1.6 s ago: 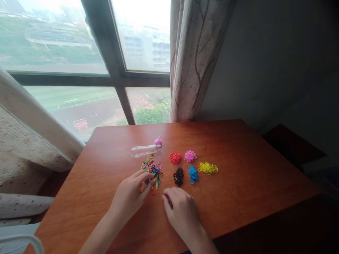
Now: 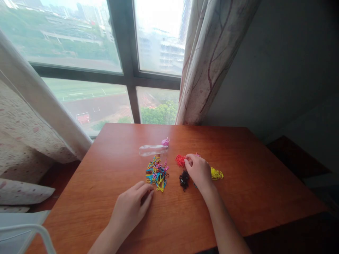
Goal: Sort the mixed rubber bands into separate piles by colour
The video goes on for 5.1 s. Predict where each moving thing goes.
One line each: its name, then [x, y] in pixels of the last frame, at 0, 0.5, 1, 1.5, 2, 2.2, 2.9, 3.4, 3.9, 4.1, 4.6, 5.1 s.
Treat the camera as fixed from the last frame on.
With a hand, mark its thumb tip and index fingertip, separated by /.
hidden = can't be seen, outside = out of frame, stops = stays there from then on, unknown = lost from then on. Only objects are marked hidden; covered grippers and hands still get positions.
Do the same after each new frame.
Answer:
yellow rubber band: [160, 189] [160, 189] [160, 189] [160, 189] [160, 189] [160, 189] [162, 190] [163, 191] [165, 195] [165, 194] [165, 194] [212, 173]
left hand: [150, 192]/[153, 194] [151, 191]/[154, 193] [154, 179]/[156, 179] [156, 178]/[156, 179] [154, 184]/[155, 183] [152, 188]/[155, 188] [155, 193]/[161, 190] [149, 189]/[152, 187] [156, 179]/[156, 180] [156, 178]/[155, 180] [153, 180]/[153, 181] [155, 183]/[155, 185]
right hand: [187, 160]/[186, 160] [179, 182]/[176, 186] [170, 197]/[168, 202] [171, 198]/[167, 202] [168, 196]/[166, 199] [165, 192]/[164, 196] [166, 192]/[163, 194] [168, 192]/[166, 197] [169, 195]/[168, 202] [169, 195]/[168, 203] [169, 195]/[168, 201] [213, 177]/[212, 178]

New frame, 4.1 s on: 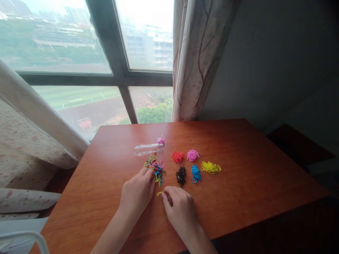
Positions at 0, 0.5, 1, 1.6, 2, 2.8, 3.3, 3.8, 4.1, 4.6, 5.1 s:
yellow rubber band: [159, 193] [160, 192] [208, 168] hidden hidden hidden hidden hidden hidden hidden hidden
black rubber band: hidden hidden [149, 184] [151, 183] [174, 179] hidden hidden hidden hidden hidden hidden
yellow rubber band: [152, 188] [152, 188] [152, 188] [152, 188] [152, 188] [152, 188] [152, 188] [152, 188] [152, 188] [151, 191] [190, 175]
left hand: [152, 177]/[152, 179] [149, 179]/[150, 180] [151, 182]/[152, 184] [152, 183]/[153, 184] [171, 180]/[172, 183] [185, 178]/[185, 180] [147, 182]/[149, 185] [146, 189]/[150, 189] [146, 190]/[151, 190] [147, 187]/[149, 189] [147, 187]/[149, 188]
right hand: [166, 193]/[165, 200] [166, 193]/[165, 199] [209, 171]/[209, 173] [221, 168]/[221, 169] [212, 176]/[210, 177] [209, 179]/[206, 179] [181, 186]/[177, 190] [168, 192]/[166, 199] [165, 194]/[161, 195] [158, 192]/[156, 197] [196, 180]/[194, 181]

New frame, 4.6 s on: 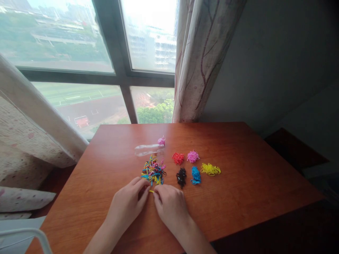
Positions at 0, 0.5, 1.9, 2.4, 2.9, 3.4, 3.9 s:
yellow rubber band: [151, 191] [191, 176] hidden hidden hidden hidden hidden
blue rubber band: [151, 183] [151, 183] [164, 182] [196, 169] hidden hidden hidden
left hand: [148, 187]/[150, 189] [148, 188]/[149, 189] [158, 185]/[160, 187] [194, 179]/[194, 180] [168, 179]/[169, 182] [150, 186]/[153, 187] [151, 188]/[153, 189]
right hand: [158, 193]/[156, 197] [196, 181]/[194, 182] [206, 181]/[203, 180] [208, 181]/[203, 180] [206, 182]/[202, 181] [177, 188]/[172, 190] [164, 188]/[161, 191]

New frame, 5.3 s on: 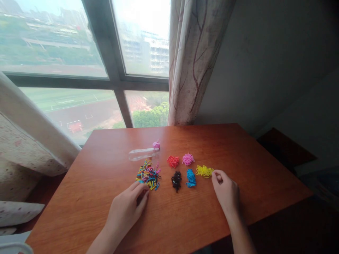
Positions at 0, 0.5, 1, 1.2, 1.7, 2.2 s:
blue rubber band: [157, 187] [157, 187] [158, 185] [158, 187] [190, 174] hidden
left hand: [146, 192]/[148, 193] [149, 193]/[151, 196] [154, 189]/[155, 192] [153, 189]/[155, 190] [185, 178]/[184, 182] [178, 179]/[178, 182]
right hand: [215, 174]/[213, 175] [186, 190]/[183, 192] [177, 198]/[173, 203] [177, 199]/[173, 203] [177, 202]/[173, 207] [176, 201]/[172, 206]

